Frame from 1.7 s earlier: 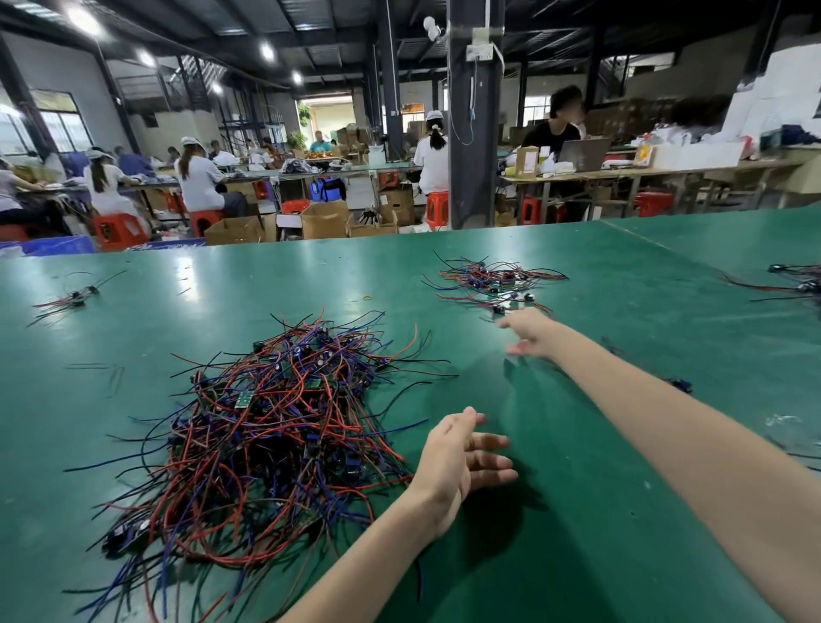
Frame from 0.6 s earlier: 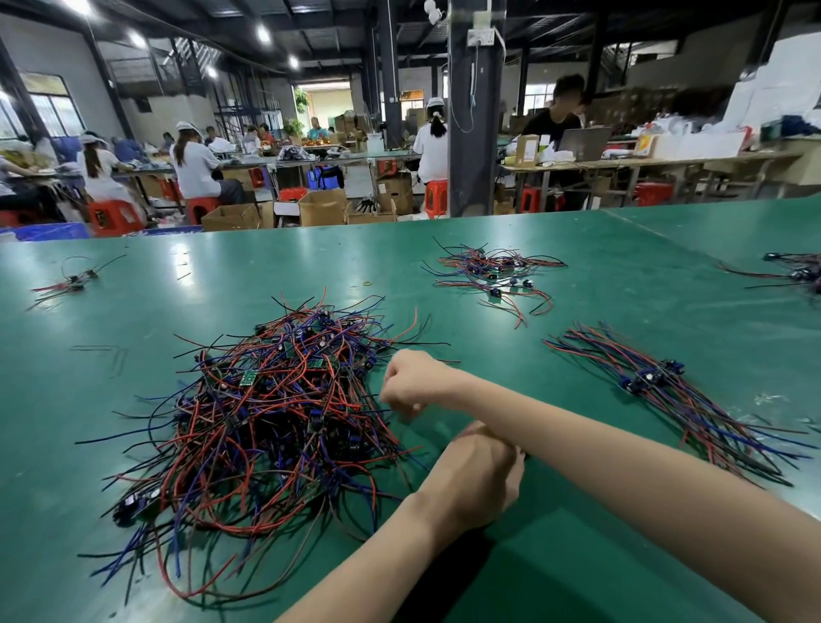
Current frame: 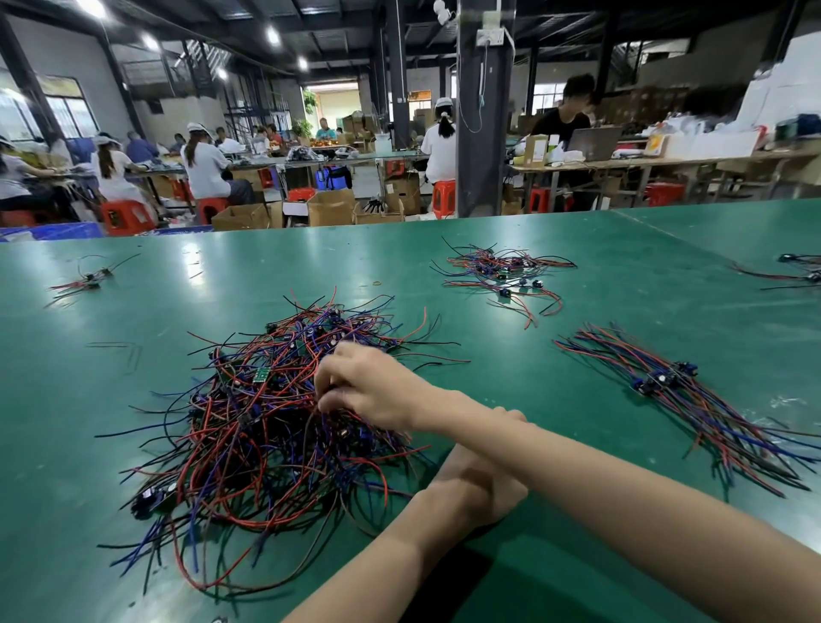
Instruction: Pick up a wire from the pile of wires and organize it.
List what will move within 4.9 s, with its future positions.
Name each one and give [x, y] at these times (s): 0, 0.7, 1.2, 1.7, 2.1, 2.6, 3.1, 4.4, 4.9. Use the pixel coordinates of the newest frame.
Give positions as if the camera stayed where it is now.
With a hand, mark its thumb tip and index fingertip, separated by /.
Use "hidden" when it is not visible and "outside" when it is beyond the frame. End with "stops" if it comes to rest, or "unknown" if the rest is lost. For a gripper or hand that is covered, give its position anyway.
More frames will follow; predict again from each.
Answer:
red and blue wire with small black module: hidden [490, 357] [482, 401] [476, 412] [476, 413] [485, 412] [494, 413] [502, 412] [502, 410]
right hand: [320, 402]/[323, 391] [491, 369]/[474, 345] [484, 429]/[482, 392] [478, 434]/[464, 405] [466, 406]/[461, 413] [475, 402]/[475, 413] [473, 397]/[478, 414] [479, 389]/[485, 412] [481, 390]/[486, 410]

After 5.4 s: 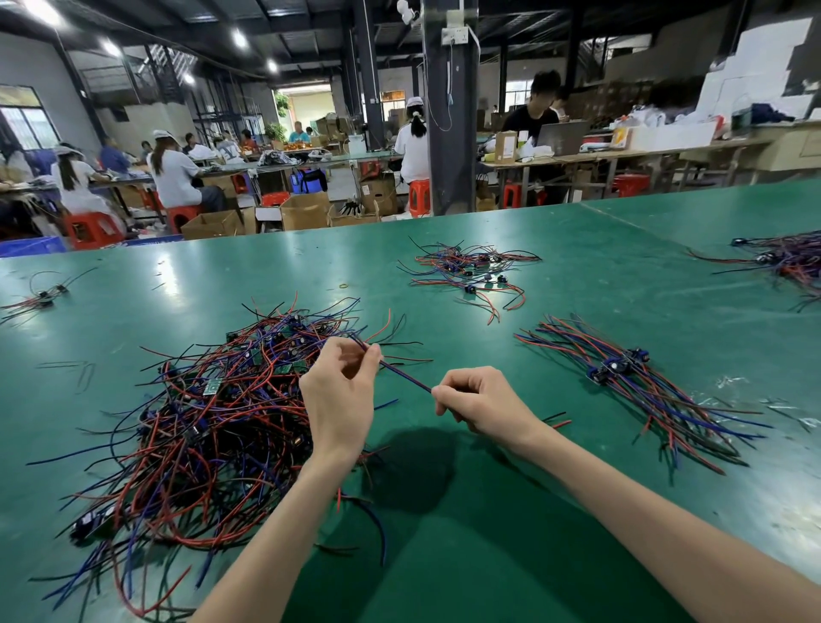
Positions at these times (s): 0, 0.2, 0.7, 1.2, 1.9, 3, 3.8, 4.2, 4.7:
red and blue wire with small black module: [454, 406] [454, 406] [464, 405] [468, 403] [465, 403] [469, 404] [477, 397] [464, 398] [427, 384]
left hand: [374, 343]/[370, 353] [366, 340]/[361, 352] [384, 342]/[391, 355] [397, 351]/[406, 366] [360, 342]/[358, 354] [351, 335]/[365, 342] [356, 329]/[366, 330] [411, 362]/[423, 356] [384, 350]/[395, 350]
right hand: [434, 392]/[439, 413] [436, 393]/[440, 414] [447, 389]/[449, 410] [454, 389]/[456, 410] [441, 388]/[448, 410] [445, 391]/[452, 409] [445, 380]/[455, 401] [434, 379]/[440, 404] [430, 410]/[422, 410]

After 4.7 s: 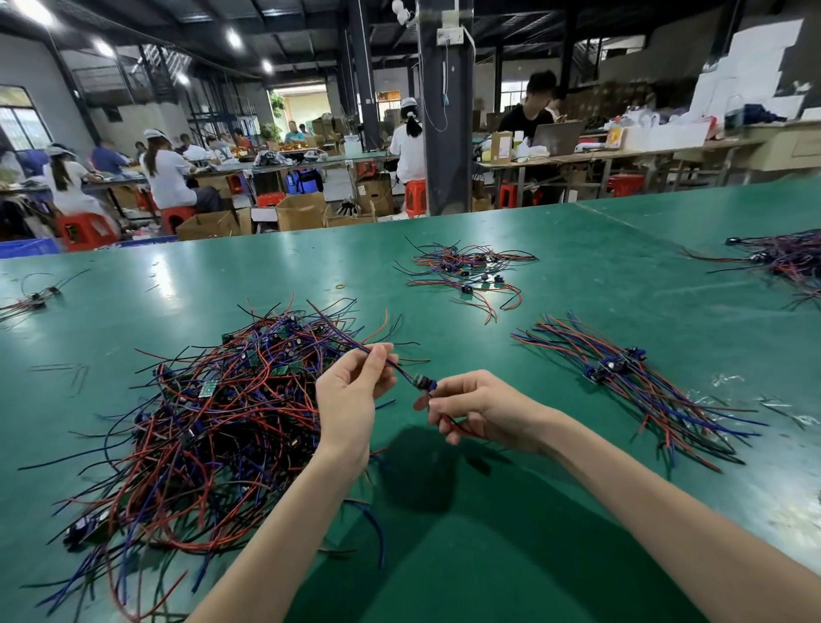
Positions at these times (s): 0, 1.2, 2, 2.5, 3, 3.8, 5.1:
red and blue wire with small black module: [425, 384] [419, 382] [410, 371] [397, 362] [397, 358] [400, 362] [347, 347]
left hand: [381, 350]/[393, 350] [429, 403]/[430, 367] [420, 385]/[420, 361] [405, 372]/[402, 351] [405, 368]/[403, 350] [409, 371]/[406, 355] [357, 354]/[353, 340]
right hand: [428, 410]/[419, 410] [429, 412]/[428, 413] [427, 408]/[424, 413] [429, 401]/[421, 410] [436, 392]/[442, 403] [453, 397]/[442, 409] [465, 398]/[451, 404]

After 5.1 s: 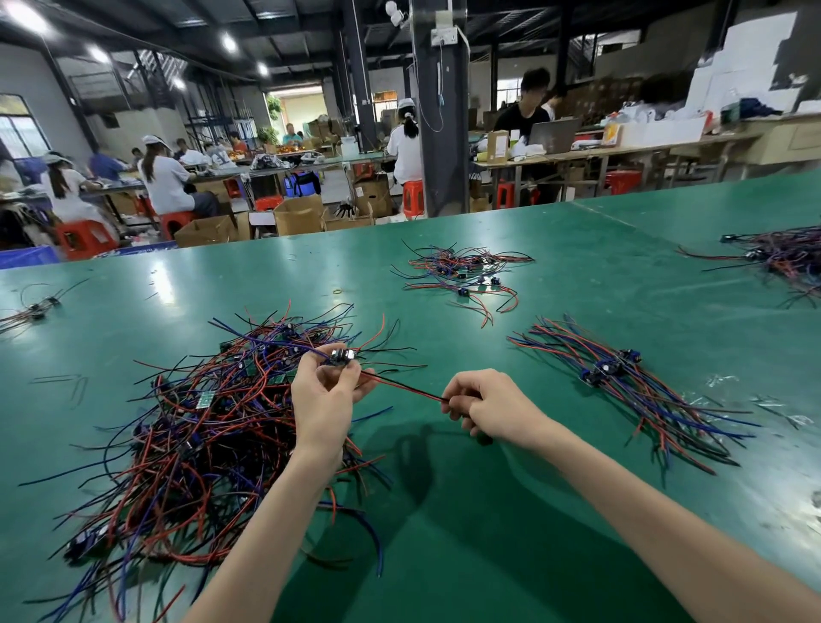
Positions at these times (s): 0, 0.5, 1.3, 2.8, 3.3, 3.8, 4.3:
red and blue wire with small black module: [343, 356] [337, 354] [343, 355] [362, 360] [419, 333] [593, 370] hidden
left hand: [353, 363]/[349, 349] [347, 359]/[342, 346] [355, 360]/[348, 346] [376, 367]/[370, 355] [394, 372]/[386, 351] [399, 386]/[406, 368] [418, 402]/[423, 375]
right hand: [461, 404]/[447, 411] [460, 393]/[443, 402] [458, 398]/[445, 408] [451, 389]/[439, 399] [481, 374]/[482, 384] [647, 418]/[683, 430] [578, 369]/[622, 356]

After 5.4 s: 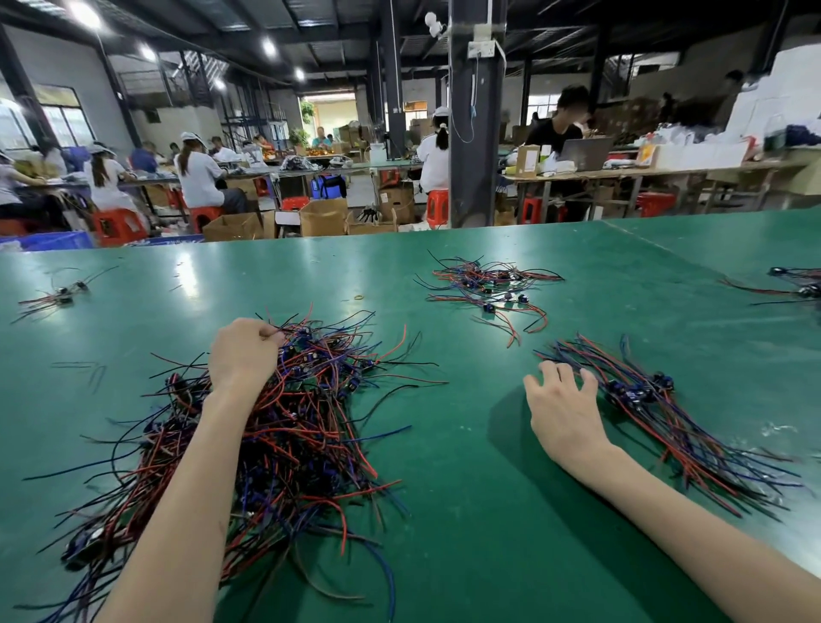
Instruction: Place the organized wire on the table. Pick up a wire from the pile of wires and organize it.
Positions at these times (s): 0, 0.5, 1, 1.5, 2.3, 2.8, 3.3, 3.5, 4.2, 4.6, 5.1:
red and blue wire with small black module: hidden [419, 309] [487, 392] [478, 384] [475, 435] [506, 382] [501, 393] [511, 412] [498, 432] [491, 437] [489, 444]
left hand: [277, 329]/[276, 333] [373, 280]/[379, 279] [440, 338]/[447, 343] [416, 329]/[421, 337] [478, 376]/[479, 361] [499, 398]/[507, 398] [498, 412]/[504, 413] [509, 435]/[515, 433] [507, 438]/[512, 451] [501, 430]/[510, 435] [497, 432]/[499, 437]
right hand: [550, 407]/[532, 387] [510, 382]/[496, 376] [480, 398]/[477, 368] [492, 385]/[471, 366] [479, 424]/[473, 422] [514, 367]/[519, 377] [503, 377]/[493, 391] [506, 391]/[497, 403] [497, 418]/[491, 421] [489, 413]/[492, 417] [489, 406]/[495, 407]

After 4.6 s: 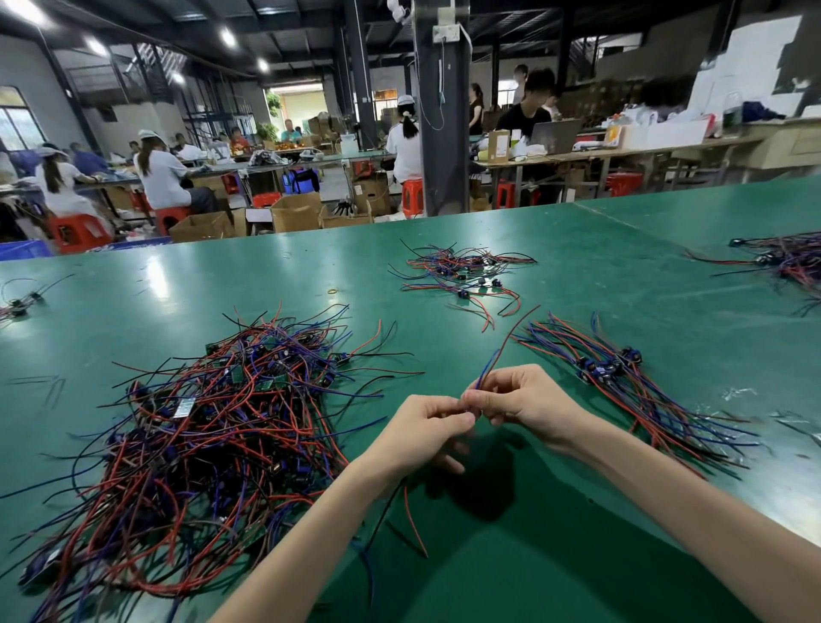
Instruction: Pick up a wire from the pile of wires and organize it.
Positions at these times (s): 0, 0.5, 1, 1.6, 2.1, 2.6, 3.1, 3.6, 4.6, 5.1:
red and blue wire with small black module: [464, 421] [463, 429] [459, 439] [460, 436] [456, 438] [456, 437] [457, 437] [460, 436] [459, 441] [453, 432]
left hand: [473, 414]/[483, 418] [470, 416]/[472, 421] [474, 422]/[473, 428] [472, 420]/[473, 429] [468, 420]/[473, 430] [467, 420]/[475, 430] [467, 421]/[472, 430] [468, 420]/[475, 429] [471, 425]/[478, 434] [463, 417]/[470, 426]
right hand: [462, 398]/[464, 401] [461, 390]/[467, 392] [478, 374]/[479, 380] [504, 344]/[514, 357] [510, 350]/[502, 359] [510, 348]/[505, 349] [514, 342]/[507, 349] [512, 346]/[517, 344] [514, 348]/[515, 349] [522, 344]/[530, 346]

